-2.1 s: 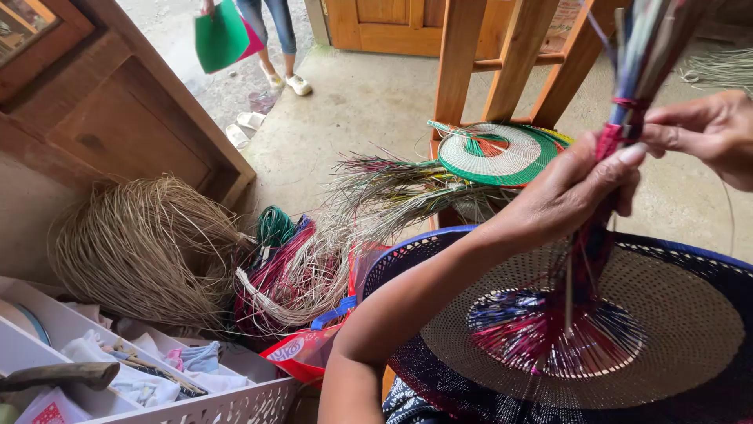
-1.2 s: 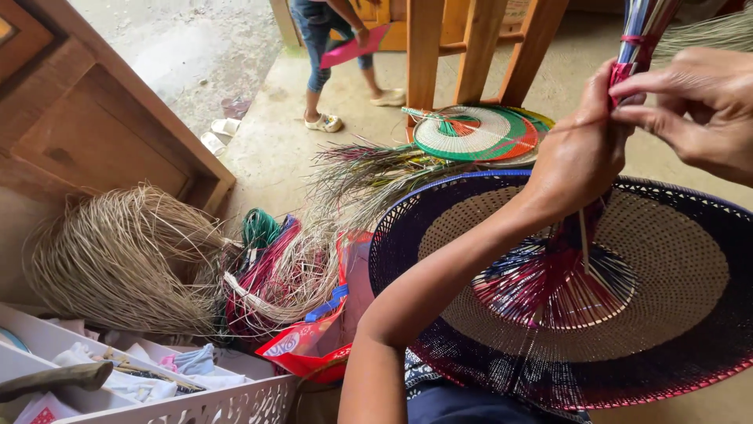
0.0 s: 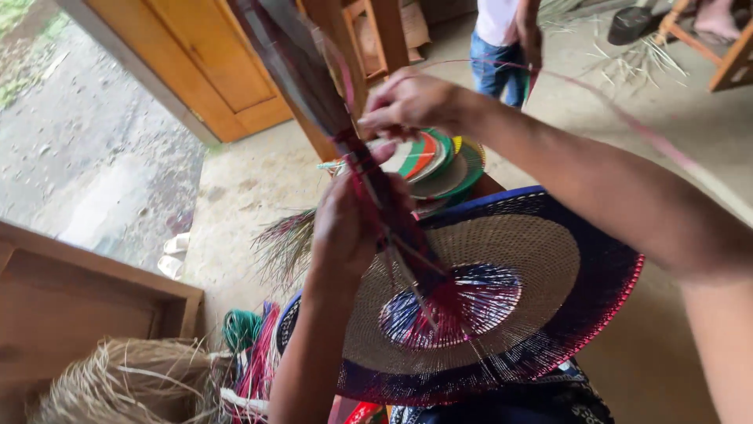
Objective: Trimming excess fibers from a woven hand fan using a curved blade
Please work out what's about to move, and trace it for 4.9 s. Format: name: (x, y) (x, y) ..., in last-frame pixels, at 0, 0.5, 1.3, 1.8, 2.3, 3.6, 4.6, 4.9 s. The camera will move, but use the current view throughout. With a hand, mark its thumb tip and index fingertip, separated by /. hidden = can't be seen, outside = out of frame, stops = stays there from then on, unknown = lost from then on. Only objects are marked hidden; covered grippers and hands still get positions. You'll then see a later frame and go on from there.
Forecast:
blue, white and red woven hand fan: (447, 300) (429, 301) (410, 303) (405, 303) (406, 307) (401, 322) (390, 318) (395, 316)
left hand: (361, 160)/(387, 149) (342, 167)/(356, 169) (315, 175)/(318, 180) (297, 191)/(299, 207) (297, 208)/(302, 186) (343, 202)/(347, 184) (305, 208)/(315, 187) (301, 214)/(316, 186)
right hand: (364, 126)/(375, 134) (331, 121)/(351, 140) (340, 187)/(362, 181) (332, 178)/(308, 176) (325, 199)/(337, 200) (473, 88)/(474, 102) (537, 154)/(539, 168) (541, 168)/(546, 183)

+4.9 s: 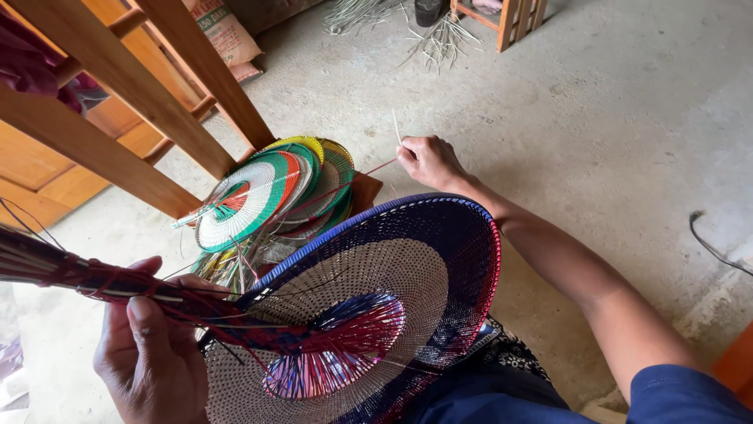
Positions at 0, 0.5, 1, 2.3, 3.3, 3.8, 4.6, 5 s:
blue, white and red woven hand fan: (327, 342) (318, 349) (253, 179) (325, 335) (349, 313) (333, 314) stops
curved blade with wooden handle: hidden hidden hidden outside hidden hidden (278, 329) (368, 253)
left hand: (135, 303)/(154, 261) (106, 341)/(107, 299) (23, 368)/(22, 329) (336, 316)/(327, 311) unknown
right hand: (406, 152)/(414, 164) (453, 185)/(450, 190) (521, 221)/(518, 231) unknown

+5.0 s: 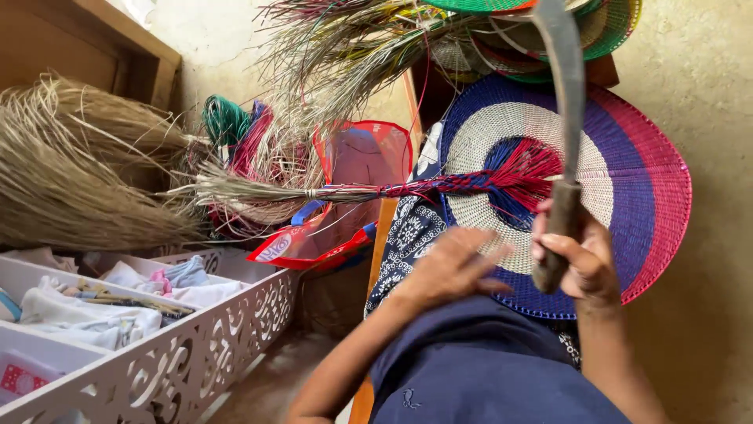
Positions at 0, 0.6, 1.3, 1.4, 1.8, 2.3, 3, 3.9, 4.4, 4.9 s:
blue, white and red woven hand fan: (524, 180) (566, 187) (607, 231) (607, 241) (576, 131) (555, 97) (522, 93) stops
curved blade with wooden handle: (569, 147) (728, 199) outside outside outside (563, 211) (452, 195) (448, 197) stops
left hand: (503, 274)/(502, 245) (420, 220)/(400, 220) (435, 228)/(420, 228) (433, 232)/(420, 232) (407, 220)/(398, 221) (437, 196)/(427, 188) (434, 198)/(426, 195) (434, 201)/(426, 195) (434, 206)/(424, 202) (430, 194)/(425, 208)
right hand: (546, 238)/(541, 207) (651, 273)/(656, 249) (689, 290)/(700, 255) (692, 290)/(701, 259) (686, 288)/(696, 262) (548, 259)/(545, 242) (469, 220)/(469, 226) stops

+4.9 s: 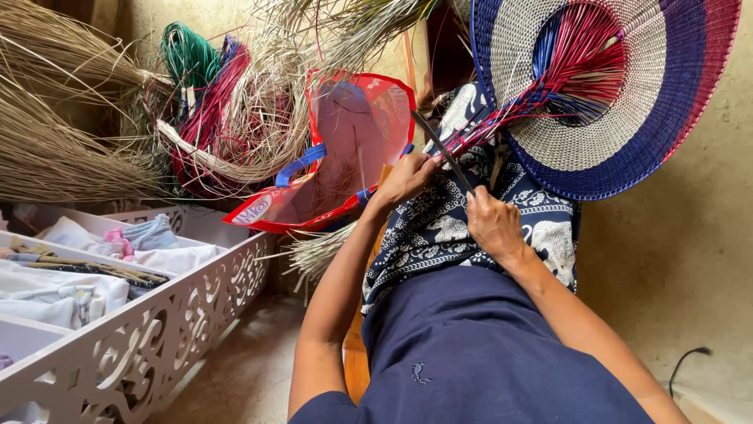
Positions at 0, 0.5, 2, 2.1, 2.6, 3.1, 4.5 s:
blue, white and red woven hand fan: (576, 68) (570, 69) (577, 63) (580, 63) (581, 57) (575, 54) (558, 56)
curved blade with wooden handle: (453, 166) (437, 150) (450, 149) (451, 147) (452, 143) (445, 130) (437, 135)
left hand: (439, 161)/(430, 176) (432, 157)/(421, 167) (433, 144)/(418, 151) (431, 139)/(418, 148) (430, 132)/(418, 145) (431, 123)/(421, 146) (420, 132)/(416, 162)
right hand: (471, 196)/(475, 203) (454, 182)/(460, 189) (466, 182)/(465, 189) (466, 182)/(465, 189) (468, 180)/(466, 188) (456, 170)/(462, 167) (454, 167)/(459, 173)

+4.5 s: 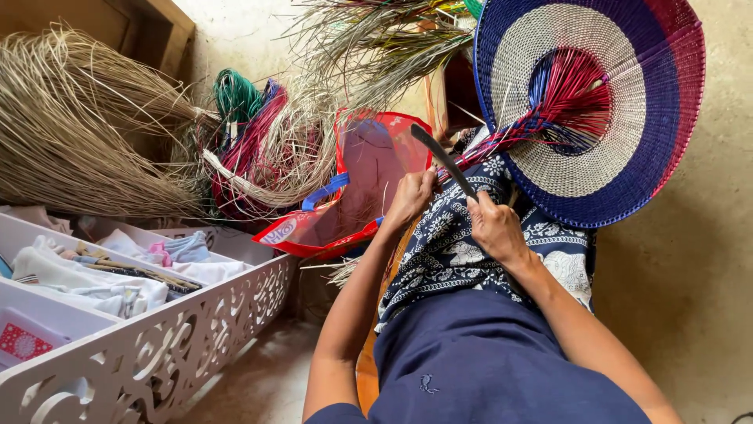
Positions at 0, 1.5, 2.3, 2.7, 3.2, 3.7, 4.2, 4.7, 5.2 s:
curved blade with wooden handle: (454, 172) (434, 156) (449, 180) (446, 181) (428, 163) (435, 159) (444, 171) (447, 184) (441, 178)
left hand: (438, 168)/(434, 196) (436, 188)/(426, 180) (426, 173)/(430, 192) (425, 174)/(431, 192) (431, 178)/(434, 197) (432, 177)/(430, 187) (425, 175)/(436, 194) (426, 180)/(431, 200) (434, 194)/(428, 196)
right hand: (470, 202)/(475, 207) (443, 182)/(451, 186) (464, 209)/(468, 213) (459, 212)/(466, 213) (438, 184)/(445, 186) (446, 184)/(454, 188) (456, 199)/(462, 206) (460, 211)/(468, 215) (456, 204)/(462, 204)

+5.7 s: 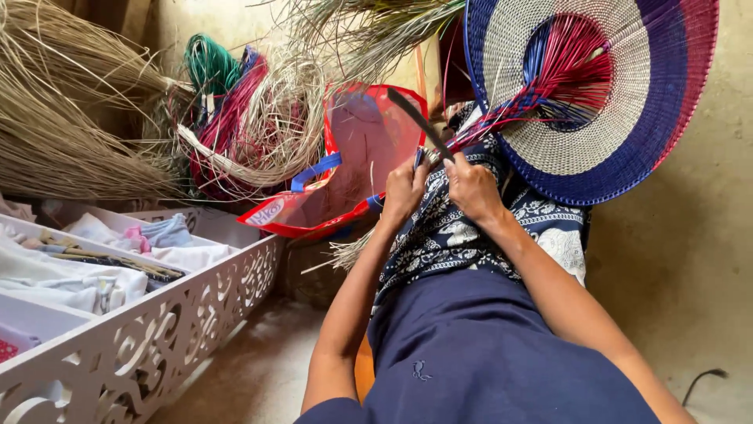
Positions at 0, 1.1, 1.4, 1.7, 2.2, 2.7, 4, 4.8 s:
blue, white and red woven hand fan: (565, 75) (594, 66) (600, 63) (601, 59) (588, 63) (596, 94) outside (699, 149)
curved blade with wooden handle: (433, 137) (462, 134) (464, 133) (461, 132) (438, 108) (449, 127) outside (551, 153)
left hand: (426, 165)/(428, 167) (449, 151)/(448, 162) (451, 143)/(448, 168) (447, 135)/(443, 167) (438, 133)/(436, 166) (437, 140)/(436, 169) (617, 242)/(608, 224) (492, 184)/(490, 179)
right hand: (445, 163)/(451, 161) (473, 173)/(474, 182) (476, 174)/(475, 183) (475, 175)/(476, 184) (446, 147)/(454, 150) (461, 167)/(466, 173) (713, 214)/(696, 175) (550, 194)/(542, 217)

